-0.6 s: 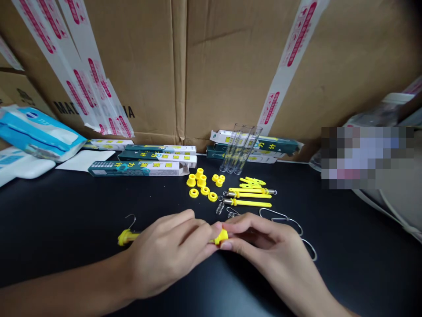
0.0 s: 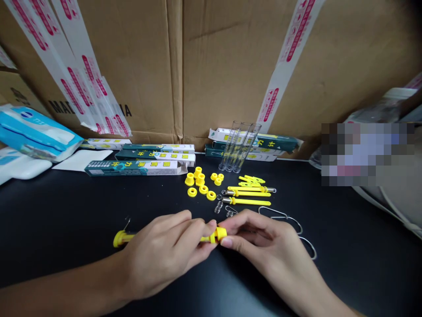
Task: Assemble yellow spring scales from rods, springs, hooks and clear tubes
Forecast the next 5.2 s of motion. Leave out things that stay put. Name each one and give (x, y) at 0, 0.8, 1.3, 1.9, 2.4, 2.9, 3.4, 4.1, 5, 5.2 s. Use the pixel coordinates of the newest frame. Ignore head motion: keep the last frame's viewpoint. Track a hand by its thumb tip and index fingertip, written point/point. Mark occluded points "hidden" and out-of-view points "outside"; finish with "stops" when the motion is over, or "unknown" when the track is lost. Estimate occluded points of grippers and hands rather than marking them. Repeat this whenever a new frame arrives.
left hand: (210, 238)/(210, 235) (213, 242)/(211, 239) (213, 241)/(206, 235) (210, 241)/(204, 241) (217, 239)/(207, 225) (214, 241)/(211, 228) (212, 236)/(207, 229) (218, 248)/(208, 232) stops
right hand: (215, 237)/(218, 234) (223, 232)/(223, 255) (224, 239)/(218, 243) (219, 239)/(218, 255) (222, 234)/(217, 233) (223, 232)/(224, 250) (221, 236)/(217, 237) (221, 236)/(221, 251) (224, 233)/(219, 242) (222, 236)/(221, 247)

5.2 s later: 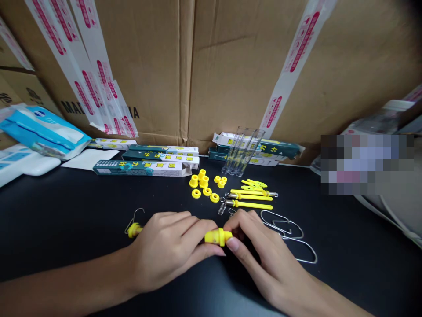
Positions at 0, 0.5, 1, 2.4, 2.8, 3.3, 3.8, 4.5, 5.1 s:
clear tube spring scale with yellow caps: (179, 233) (179, 232) (179, 233) (180, 234) (180, 234) (180, 234) (181, 224) (180, 225) (178, 218)
U-shaped metal wire handle: (301, 250) (301, 250) (301, 250) (301, 250) (301, 250) (295, 242) (290, 235) (290, 245) (301, 248)
left hand: (224, 250)/(213, 234) (221, 244)/(212, 231) (222, 247)/(213, 233) (226, 253)/(218, 233) (227, 254)/(217, 233) (223, 252)/(214, 232) (211, 230)/(214, 225) (208, 227)/(215, 222) (209, 221)/(212, 212)
right hand: (227, 236)/(226, 247) (226, 240)/(223, 241) (225, 244)/(225, 244) (225, 249)/(224, 245) (224, 252)/(223, 246) (234, 247)/(225, 218) (267, 252)/(267, 237) (269, 253)/(270, 234) (283, 246)/(285, 228)

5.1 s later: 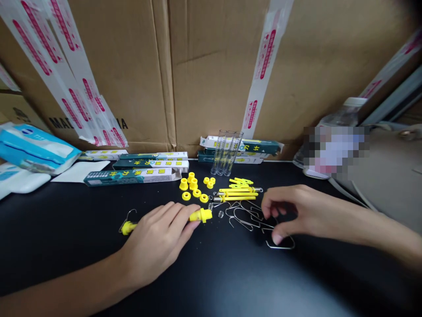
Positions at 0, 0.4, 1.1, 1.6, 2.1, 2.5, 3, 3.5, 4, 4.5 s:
clear tube spring scale with yellow caps: (167, 221) (166, 223) (167, 222) (161, 225) (166, 226) (167, 229) (166, 230) (166, 228) (167, 223) (165, 224)
U-shaped metal wire handle: (279, 236) (277, 240) (254, 231) (227, 220) (224, 229) (221, 215) (219, 211) (228, 213) (215, 230) (214, 225)
right hand: (266, 237)/(268, 221) (287, 250)/(281, 236) unknown

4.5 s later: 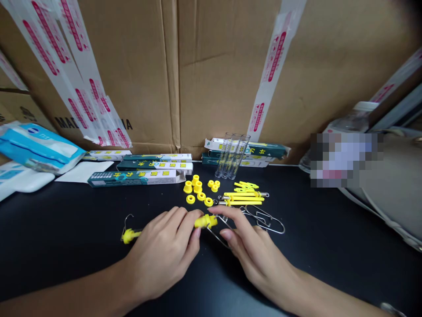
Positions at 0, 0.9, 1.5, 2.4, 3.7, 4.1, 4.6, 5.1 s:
clear tube spring scale with yellow caps: (170, 228) (172, 229) (174, 229) (172, 231) (167, 243) (169, 245) (169, 247) (174, 243)
U-shaped metal wire handle: (222, 232) (220, 233) (223, 233) (222, 236) (226, 244) (228, 242) (230, 245) (233, 248)
left hand: (196, 227)/(203, 218) (199, 231)/(205, 223) (208, 234)/(205, 223) (217, 242)/(203, 227) (215, 252)/(207, 232) (217, 255)/(206, 239) (211, 247)/(206, 255) (220, 251)/(212, 245)
right hand: (224, 229)/(209, 216) (221, 229)/(215, 228) (227, 227)/(217, 226) (222, 225)/(215, 223) (213, 226)/(220, 251) (212, 229)/(230, 246) (217, 233)/(222, 251) (218, 241)/(231, 253)

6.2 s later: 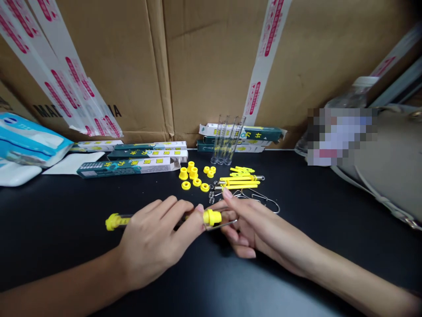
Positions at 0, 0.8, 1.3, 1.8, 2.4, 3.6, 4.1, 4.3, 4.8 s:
clear tube spring scale with yellow caps: (164, 219) (160, 224) (161, 224) (161, 228) (167, 228) (164, 226) (163, 221) (166, 220) (163, 223)
U-shaped metal wire handle: (224, 218) (224, 221) (223, 218) (216, 215) (216, 221) (216, 224) (215, 223) (230, 210) (223, 219)
left hand: (199, 214)/(200, 215) (199, 220)/(196, 217) (206, 224)/(197, 214) (207, 230)/(199, 220) (207, 228)/(195, 226) (206, 225)/(191, 227) (215, 239)/(193, 217) (204, 222)/(193, 214) (198, 220)/(197, 213)
right hand: (215, 194)/(214, 223) (206, 230)/(197, 211) (206, 225)/(196, 216) (206, 214)/(197, 208) (217, 213)/(210, 221) (214, 215)/(209, 222) (216, 211)/(213, 221) (228, 198)/(226, 210) (222, 206)/(223, 222)

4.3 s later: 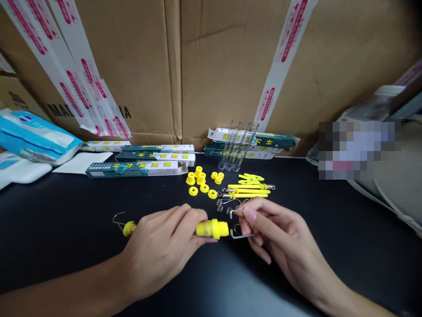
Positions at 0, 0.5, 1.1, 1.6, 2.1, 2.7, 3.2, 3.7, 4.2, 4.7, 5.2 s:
U-shaped metal wire handle: (244, 224) (236, 233) (245, 214) (246, 225) (243, 231) (241, 237) (239, 246) (240, 243) (241, 243) (249, 231) (229, 225)
left hand: (217, 235)/(203, 224) (208, 231)/(207, 223) (211, 228)/(208, 220) (212, 231)/(209, 220) (212, 235)/(209, 223) (211, 235)/(209, 227) (212, 238)/(210, 229) (212, 238)/(210, 228) (210, 237)/(211, 226) (207, 230)/(206, 221) (207, 226)/(209, 210)
right hand: (242, 210)/(239, 222) (236, 218)/(236, 235) (255, 203)/(246, 210) (231, 223)/(224, 219) (227, 229)/(223, 233) (226, 234)/(221, 239) (224, 239)/(218, 244) (223, 241)/(217, 242) (222, 241)/(216, 243) (232, 229)/(225, 219) (230, 218)/(219, 207)

